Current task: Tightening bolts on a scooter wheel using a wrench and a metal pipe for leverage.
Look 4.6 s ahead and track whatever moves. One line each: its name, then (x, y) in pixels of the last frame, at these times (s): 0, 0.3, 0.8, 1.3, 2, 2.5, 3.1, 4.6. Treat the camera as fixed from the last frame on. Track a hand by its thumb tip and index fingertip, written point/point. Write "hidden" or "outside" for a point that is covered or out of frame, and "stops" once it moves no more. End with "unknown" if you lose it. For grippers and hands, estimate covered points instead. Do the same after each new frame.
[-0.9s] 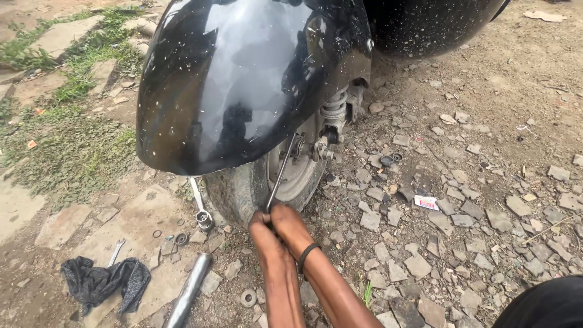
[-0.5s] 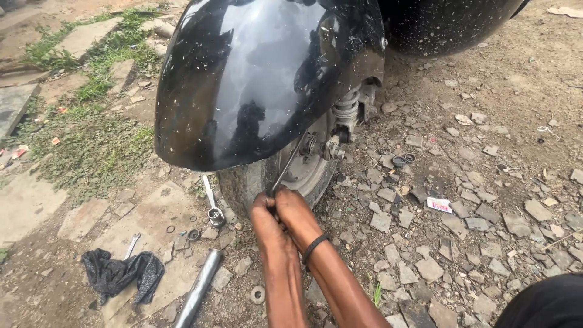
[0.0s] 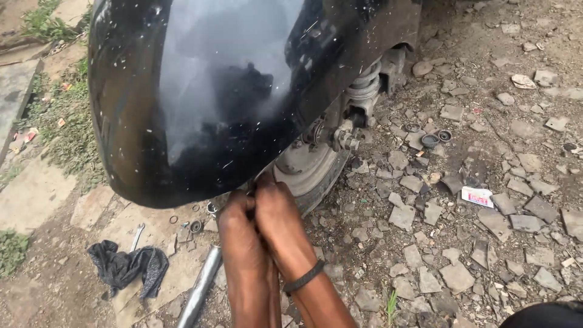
long steel ring wrench: (262, 174) (261, 195) (280, 196) (286, 201) (294, 207) (301, 197) (297, 193) (311, 189)
silver metal pipe: (200, 290) (200, 290) (200, 290) (200, 290) (200, 290) (200, 290) outside (254, 299)
left hand: (249, 200)/(258, 204) (257, 212)/(271, 221) (268, 226)/(275, 224) (315, 226)/(311, 229) (290, 231)/(299, 241) (273, 268)/(270, 259) outside outside/(238, 314)
right hand: (257, 199)/(249, 217) (304, 157)/(289, 179) (311, 142)/(313, 139) (313, 156)/(320, 137) (303, 157)/(308, 156) (303, 198)/(297, 223) (295, 197)/(291, 221) (292, 227)/(295, 223)

